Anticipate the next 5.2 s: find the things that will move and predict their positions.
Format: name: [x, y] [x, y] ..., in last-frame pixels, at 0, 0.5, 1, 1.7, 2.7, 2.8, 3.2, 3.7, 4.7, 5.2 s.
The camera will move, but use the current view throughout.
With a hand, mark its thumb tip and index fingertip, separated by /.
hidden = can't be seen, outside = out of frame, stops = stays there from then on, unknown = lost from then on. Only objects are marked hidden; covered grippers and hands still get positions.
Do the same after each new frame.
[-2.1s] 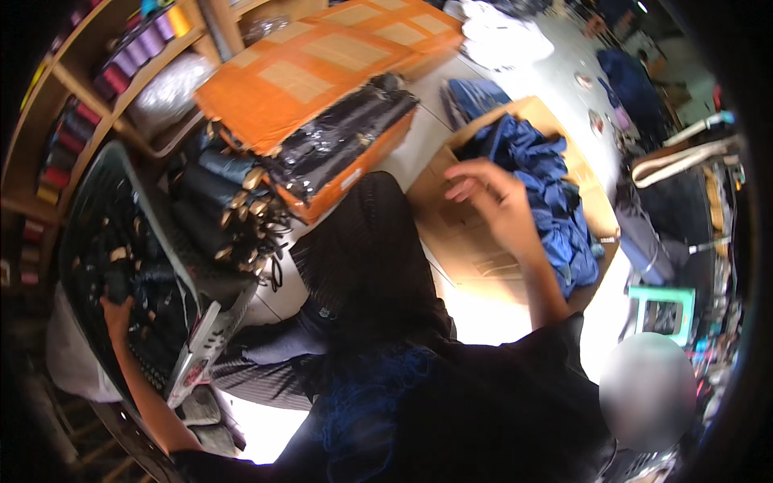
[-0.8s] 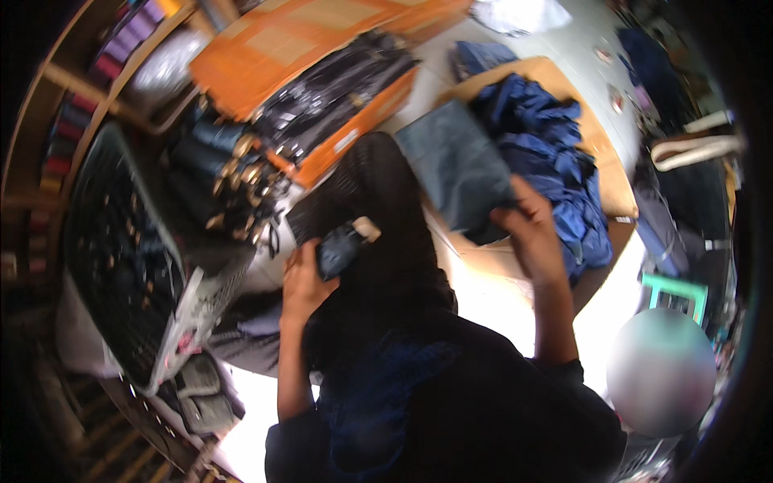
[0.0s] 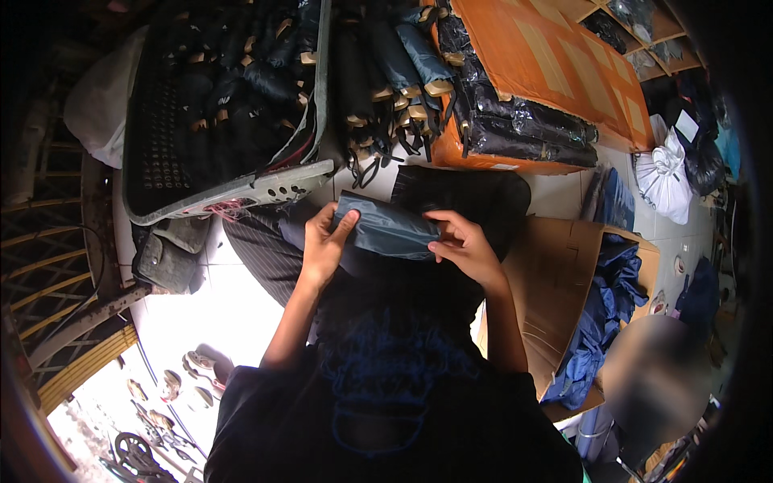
folded dark teal umbrella with wooden handle: [415, 240] [406, 241] [446, 259] [437, 270] [463, 251] [466, 243] [446, 175] [410, 43] [415, 87] [397, 172]
dark teal umbrella sleeve: [386, 227] [363, 195] [387, 209] [383, 210] [385, 201] [386, 204] [381, 201] stops
left hand: [356, 212]/[360, 213] [361, 225]/[357, 212] [399, 248]/[394, 235] [393, 241]/[393, 236] [380, 207]/[376, 205] [383, 212]/[378, 209] [384, 234]/[383, 228] [386, 233]/[384, 226] [372, 223]/[369, 222] [359, 205]/[354, 201]
right hand: [430, 246]/[427, 220] [405, 261]/[406, 220] [451, 256]/[434, 232] [438, 266]/[424, 240] [452, 242]/[469, 222] [456, 233]/[475, 210] [440, 156]/[444, 141] [404, 43]/[430, 26] [432, 117]/[451, 91] [423, 187]/[430, 174]

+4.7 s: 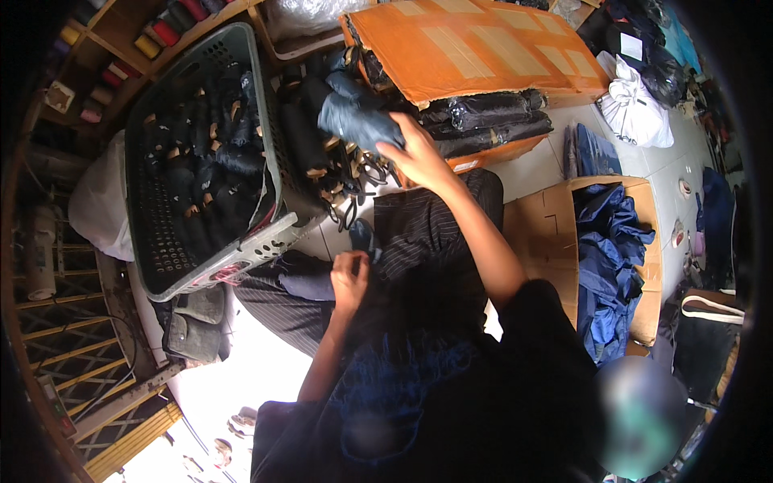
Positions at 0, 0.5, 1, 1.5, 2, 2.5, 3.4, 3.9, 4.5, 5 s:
folded dark teal umbrella with wooden handle: [360, 124] [375, 205] [379, 203] stops
dark teal umbrella sleeve: [361, 238] [361, 235] hidden hidden hidden hidden hidden hidden [376, 233] [368, 237]
bunch of dark teal umbrella sleeves: hidden hidden hidden [645, 283] [640, 275] [648, 259] [624, 226] [539, 226] [450, 256] [436, 257]
bunch of grey-teal umbrella sleeves: hidden hidden hidden hidden [642, 306] [662, 297] [632, 269] [609, 282] [605, 293] [605, 287]
left hand: [363, 257]/[361, 257] [347, 244]/[344, 242] [445, 228]/[447, 221] [555, 292]/[567, 272] [548, 295]/[557, 276] [626, 278]/[631, 248] [610, 198]/[609, 211] [498, 192]/[502, 172] [422, 260]/[414, 234] [384, 247]/[389, 235]
right hand: [380, 146]/[390, 116] [400, 210]/[402, 197] [633, 274]/[644, 263] [619, 296]/[617, 278] [633, 297]/[642, 282] [647, 289]/[647, 280] [619, 263]/[620, 255] [596, 294]/[595, 284] [599, 308]/[602, 287] [600, 292]/[606, 292]

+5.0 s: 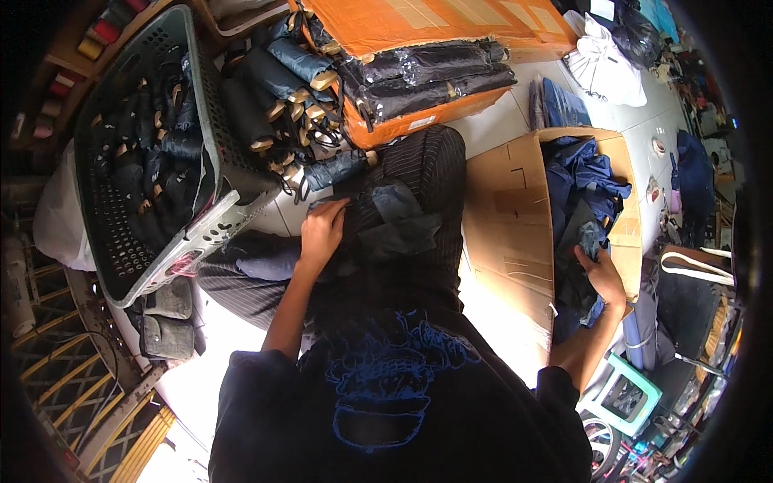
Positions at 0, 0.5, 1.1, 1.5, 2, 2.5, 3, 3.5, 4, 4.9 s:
dark teal umbrella sleeve: [324, 208] [336, 207] [340, 219] [336, 213] [343, 224] [341, 224] [329, 215] hidden hidden hidden
bunch of grey-teal umbrella sleeves: [582, 242] [583, 242] [631, 238] [443, 206] [423, 212] [415, 219] [419, 224] stops
left hand: [342, 216]/[346, 202] [369, 243]/[373, 222] [361, 268]/[363, 253] [367, 258]/[363, 247] [375, 264]/[365, 255] [365, 265]/[355, 265] [349, 242]/[340, 245] [350, 223]/[350, 225] [346, 201]/[346, 205] [414, 234]/[401, 195]
right hand: [577, 247]/[582, 246] [593, 229]/[585, 241] [642, 232]/[647, 224] [467, 191]/[471, 175] [434, 206]/[441, 185] [429, 212]/[433, 214] [458, 186]/[452, 196] [560, 239]/[557, 229] [569, 306]/[584, 288] [600, 293]/[603, 281]

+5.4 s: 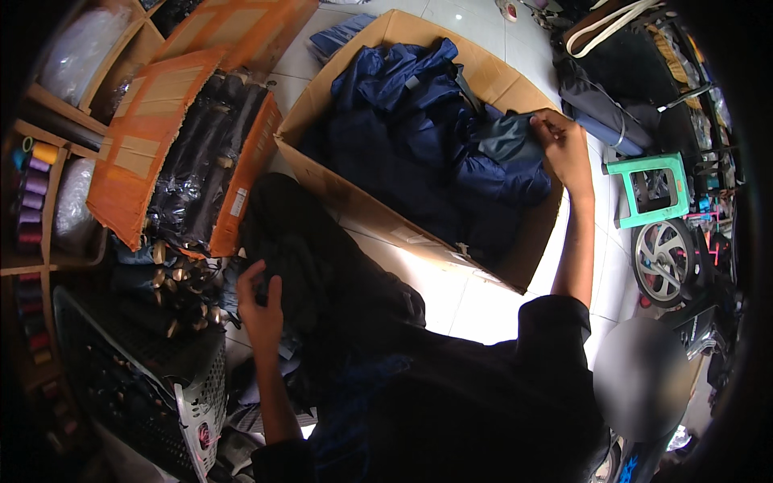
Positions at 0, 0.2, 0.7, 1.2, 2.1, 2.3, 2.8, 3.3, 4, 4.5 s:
dark teal umbrella sleeve: [508, 138] [507, 107] [334, 215] hidden hidden hidden hidden hidden hidden hidden
dark teal umbrella sleeve: hidden hidden [459, 73] [462, 42] hidden hidden hidden hidden hidden hidden
dark teal umbrella sleeve: hidden hidden hidden hidden [390, 114] [381, 82] [284, 238] hidden hidden hidden
dark teal umbrella sleeve: hidden hidden hidden hidden hidden hidden hidden [413, 122] [272, 322] [250, 369]
left hand: [276, 280]/[261, 265] [284, 257]/[276, 241] [320, 211]/[324, 184] [340, 173]/[332, 137] [334, 205]/[324, 175] [333, 167]/[310, 121] [268, 263]/[254, 221] [268, 278]/[257, 248] [288, 325]/[274, 314] [251, 355]/[246, 361]
right hand: [535, 121]/[537, 120] [536, 95]/[539, 99] [437, 76]/[435, 74] [470, 53]/[472, 46] [393, 122]/[395, 109] [400, 83]/[408, 76] [377, 117]/[378, 114] [419, 112]/[413, 107] [277, 319]/[261, 305] [225, 356]/[215, 353]

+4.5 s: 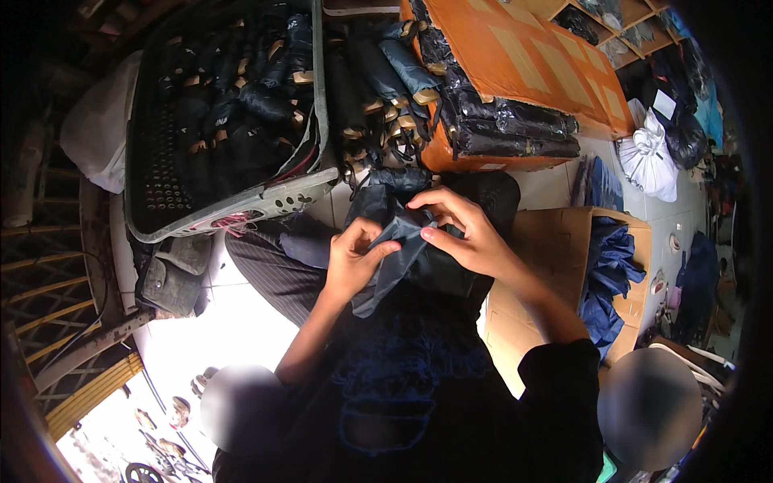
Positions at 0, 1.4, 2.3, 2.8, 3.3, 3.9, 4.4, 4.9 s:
folded dark teal umbrella with wooden handle: [399, 179] [399, 179] [407, 172] [469, 240] [458, 236] [452, 258] [443, 246] [445, 238]
dark teal umbrella sleeve: [396, 254] [353, 262] [378, 232] [418, 185] [407, 235] [415, 217] [398, 188] [386, 188]
left hand: [395, 243]/[381, 239] [338, 234]/[335, 240] [337, 200]/[352, 202] [382, 154]/[379, 153] [409, 222]/[408, 211] [410, 218]/[409, 210] [417, 235]/[415, 230] [414, 228]/[387, 212]
right hand: [423, 228]/[417, 214] [366, 252]/[373, 233] [416, 190]/[426, 158] [495, 243]/[451, 220] [485, 226]/[439, 215] [458, 260]/[442, 223] [436, 247]/[445, 215] [430, 246]/[448, 203]

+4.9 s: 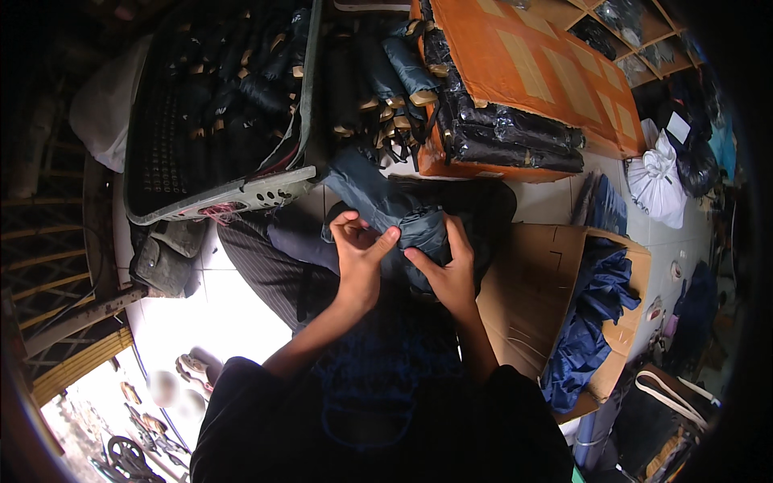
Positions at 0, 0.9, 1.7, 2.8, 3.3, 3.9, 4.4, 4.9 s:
folded dark teal umbrella with wooden handle: [425, 245] [415, 248] [423, 240] [403, 263] [393, 252] [395, 256] [385, 289] [362, 300]
dark teal umbrella sleeve: [368, 190] [370, 178] [369, 159] [394, 164] [353, 160] [369, 162] [399, 207] [369, 215]
left hand: [393, 232]/[369, 213] [393, 231]/[387, 211] [391, 240]/[393, 219] [378, 222]/[389, 198] [382, 199]/[385, 188] [355, 214]/[385, 211] [390, 261]/[381, 243] [352, 284]/[348, 270]
right hand: [408, 252]/[431, 210] [386, 262]/[422, 204] [388, 258]/[415, 208] [406, 237]/[404, 219] [391, 257]/[389, 236] [395, 248]/[397, 224] [409, 259]/[383, 256] [392, 253]/[368, 257]

